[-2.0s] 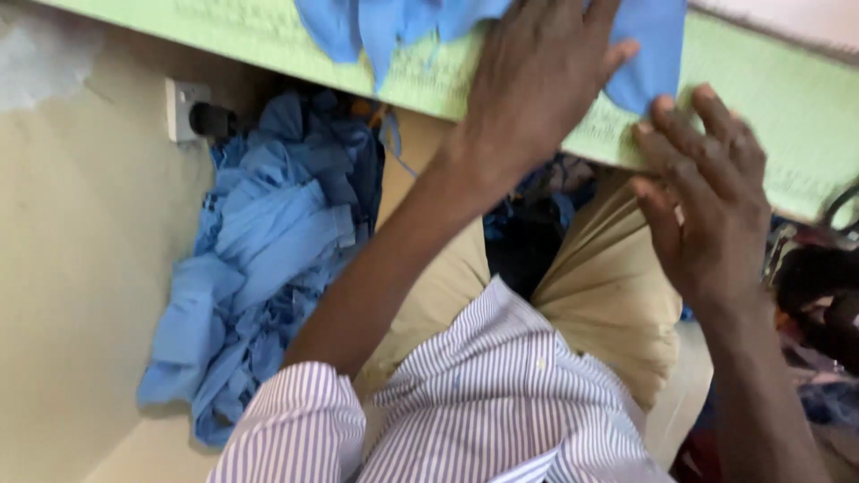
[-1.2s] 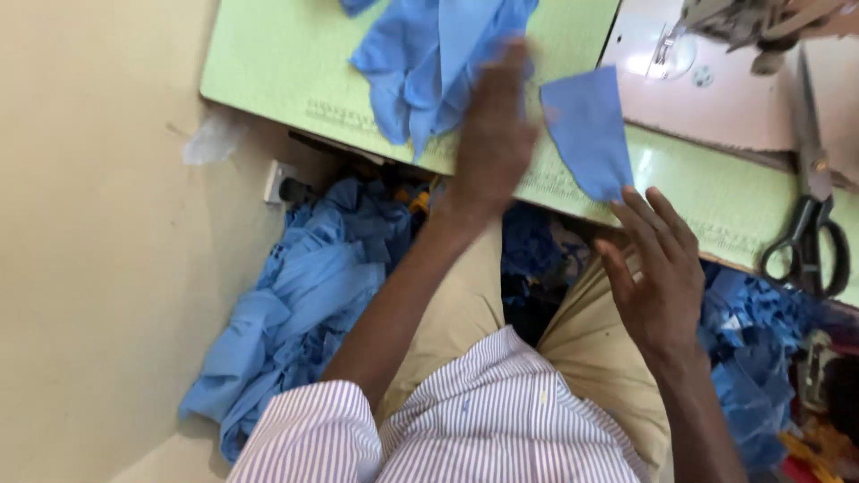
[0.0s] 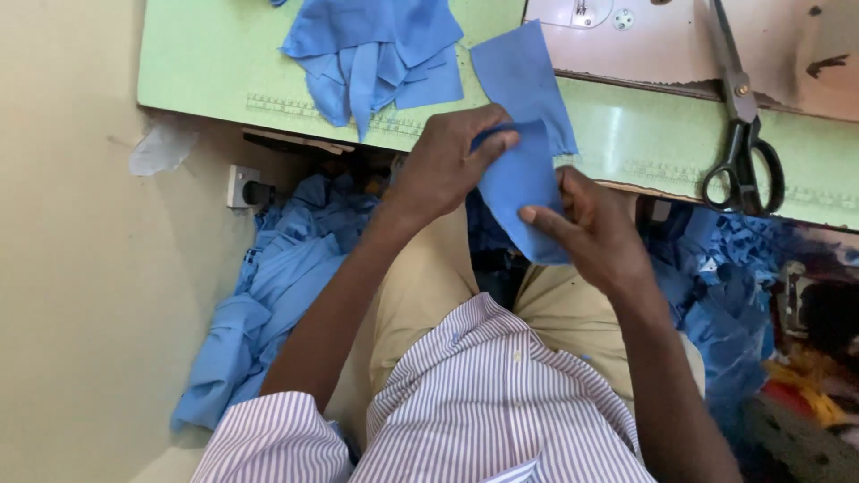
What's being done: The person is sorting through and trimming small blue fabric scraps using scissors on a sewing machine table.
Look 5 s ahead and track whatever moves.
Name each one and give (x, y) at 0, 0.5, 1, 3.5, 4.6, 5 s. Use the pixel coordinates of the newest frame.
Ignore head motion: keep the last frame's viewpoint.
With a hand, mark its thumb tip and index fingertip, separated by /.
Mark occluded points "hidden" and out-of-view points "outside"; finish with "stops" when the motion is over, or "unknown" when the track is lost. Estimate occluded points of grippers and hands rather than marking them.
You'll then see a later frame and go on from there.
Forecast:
curved blue fabric piece: (521, 188) (537, 82) (543, 101) (522, 99) stops
curved blue fabric piece: hidden hidden hidden (356, 14) (456, 44) (458, 63)
left hand: (513, 134)/(514, 143) (526, 25)/(528, 5) (549, 74)/(561, 15) outside (407, 126)/(427, 107) (411, 132)/(416, 115)
right hand: (526, 212)/(528, 200) (571, 136)/(575, 151) (553, 142)/(577, 159) (483, 180)/(487, 147) unknown

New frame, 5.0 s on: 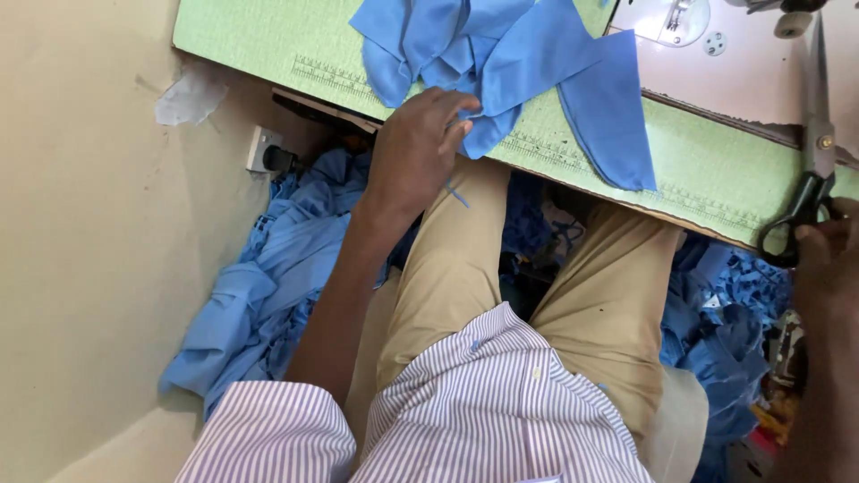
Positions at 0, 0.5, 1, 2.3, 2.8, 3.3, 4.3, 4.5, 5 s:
black-handled tailor scissors: (817, 172) (692, 250) (527, 212) (838, 152) (838, 152) (838, 152) (610, 284) (559, 243) (702, 246)
curved blue fabric piece: (534, 56) (528, 62) (534, 54) (484, 88) (474, 68) (448, 45) (536, 13) (535, 26) outside
left hand: (467, 123)/(476, 106) (447, 137)/(450, 96) (454, 134)/(453, 85) (459, 51)/(467, 22) (414, 58)/(409, 16) outside outside outside outside/(459, 2)
right hand: (809, 229)/(831, 204) (627, 315)/(629, 311) (531, 271)/(537, 288) (514, 93)/(517, 86) (531, 39)/(528, 41) unknown

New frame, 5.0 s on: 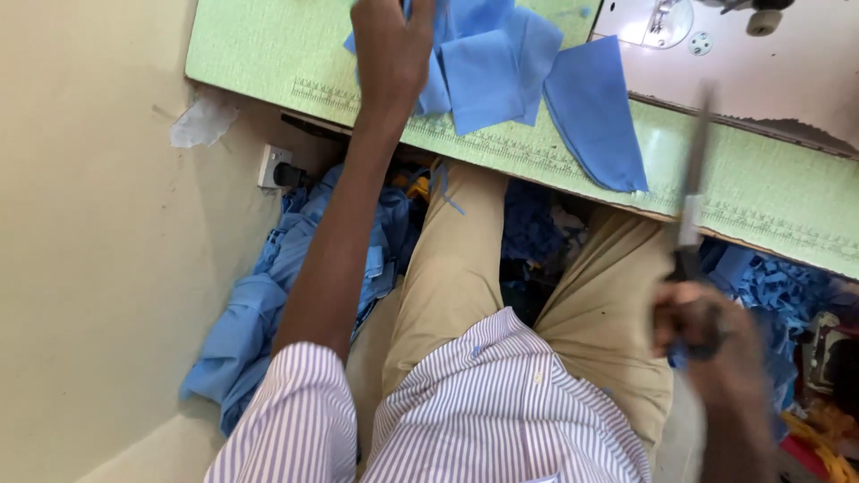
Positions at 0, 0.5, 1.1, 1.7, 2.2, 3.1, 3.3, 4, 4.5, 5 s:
black-handled tailor scissors: (689, 241) (846, 132) stops
curved blue fabric piece: (456, 16) (538, 36) (576, 174) (601, 114) (603, 114) (623, 82) (623, 82) (623, 82) hidden hidden
curved blue fabric piece: (483, 81) (483, 81) (483, 81) (483, 81) (483, 81) (521, 30) (534, 162) (564, 200) (603, 126) (608, 121)
left hand: outside/(438, 19) (513, 29)/(500, 26) (576, 129)/(583, 98) (581, 64)/(597, 32) (618, 131)/(619, 79) (523, 20)/(528, 7) (561, 111)/(550, 111) (616, 166)/(615, 160) (604, 67)/(590, 68) (604, 104)/(626, 69)
right hand: (680, 282)/(652, 296) (719, 218)/(750, 205) (568, 218)/(571, 235) (628, 176)/(630, 196) (623, 176)/(639, 196) (605, 128)/(639, 98) (533, 138)/(546, 136) (544, 212)/(559, 199) (640, 182)/(641, 192) (620, 173)/(642, 181)

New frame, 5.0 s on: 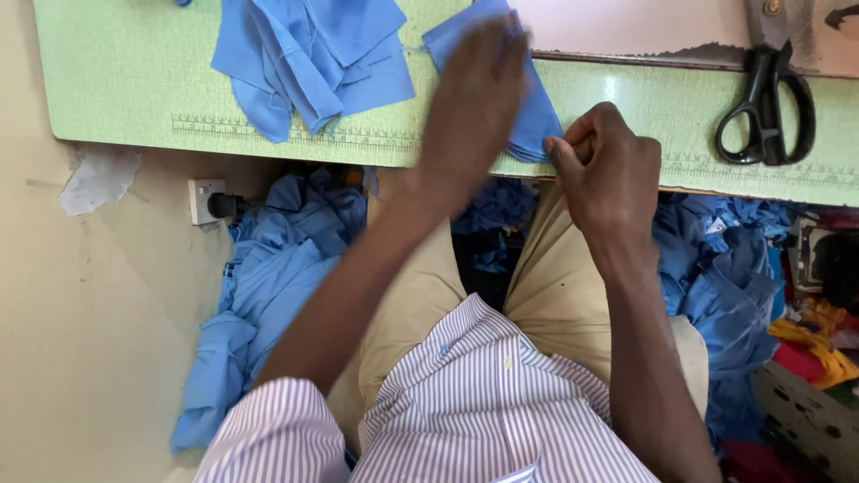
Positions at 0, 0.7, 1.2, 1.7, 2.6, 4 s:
curved blue fabric piece: (521, 91) (491, 85) (491, 85) (491, 85) hidden hidden
curved blue fabric piece: hidden hidden (351, 48) (496, 221) (516, 88) (464, 108)
left hand: (516, 71)/(526, 30) (400, 51)/outside (311, 60)/outside (255, 161)/(253, 137) (498, 45)/(481, 28) (199, 46)/(194, 41)
right hand: (549, 142)/(571, 149) (534, 186)/(552, 144) (498, 180)/(517, 139) (491, 217)/(489, 205) (556, 148)/(566, 161) (470, 224)/(465, 234)

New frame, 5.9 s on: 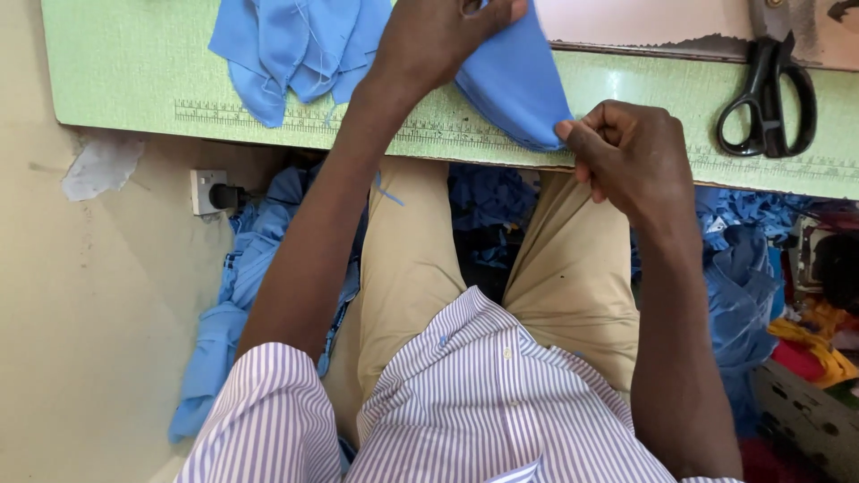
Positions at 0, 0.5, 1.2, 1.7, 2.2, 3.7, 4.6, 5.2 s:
curved blue fabric piece: (517, 78) (520, 84) (498, 70) (497, 60) (481, 78) stops
curved blue fabric piece: hidden hidden hidden hidden hidden (354, 165) (249, 136) (372, 160)
left hand: (512, 14)/(482, 21) (497, 31)/(511, 10) (497, 127)/(521, 120) (531, 149)/(518, 129) (523, 53)/outside (332, 172)/(352, 164) (235, 154)/(243, 95) (358, 189)/(376, 142)
right hand: (559, 123)/(570, 153) (558, 117)/(571, 135) (541, 145)/(556, 116) (553, 144)/(556, 135) (536, 190)/(554, 119) (497, 192)/(495, 197) (505, 266)/(497, 267) (409, 186)/(415, 158)

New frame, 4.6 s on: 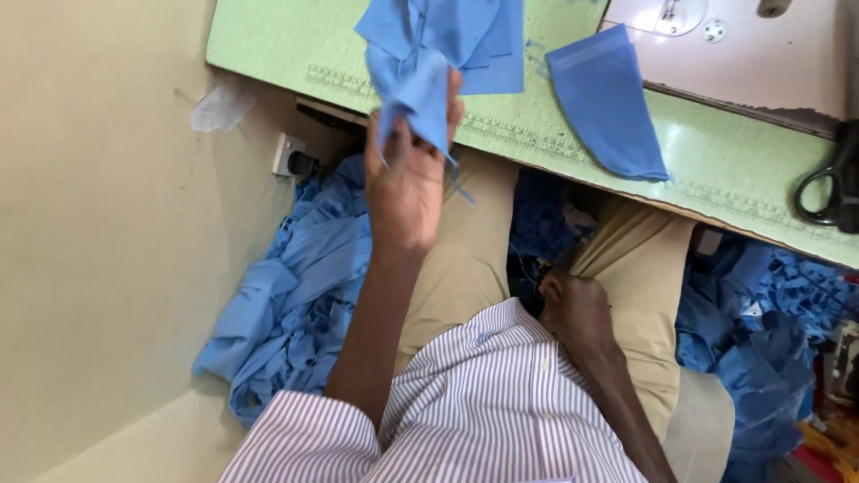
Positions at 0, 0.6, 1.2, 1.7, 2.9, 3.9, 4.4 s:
curved blue fabric piece: (419, 101) (519, 141) (630, 111) (629, 126) (605, 102) hidden hidden
curved blue fabric piece: hidden hidden hidden hidden (518, 179) (621, 115) (630, 115)
left hand: (390, 115)/(404, 72) (494, 165)/(513, 132) (619, 64)/(618, 56) (642, 127)/(644, 52) (526, 245)/(517, 227) (616, 63)/(608, 50) (634, 113)/(637, 93)
right hand: (552, 291)/(544, 291) (537, 172)/(535, 155) (666, 162)/(661, 175) (647, 165)/(671, 182) (509, 139)/(516, 174) (656, 157)/(661, 174) (662, 153)/(672, 173)

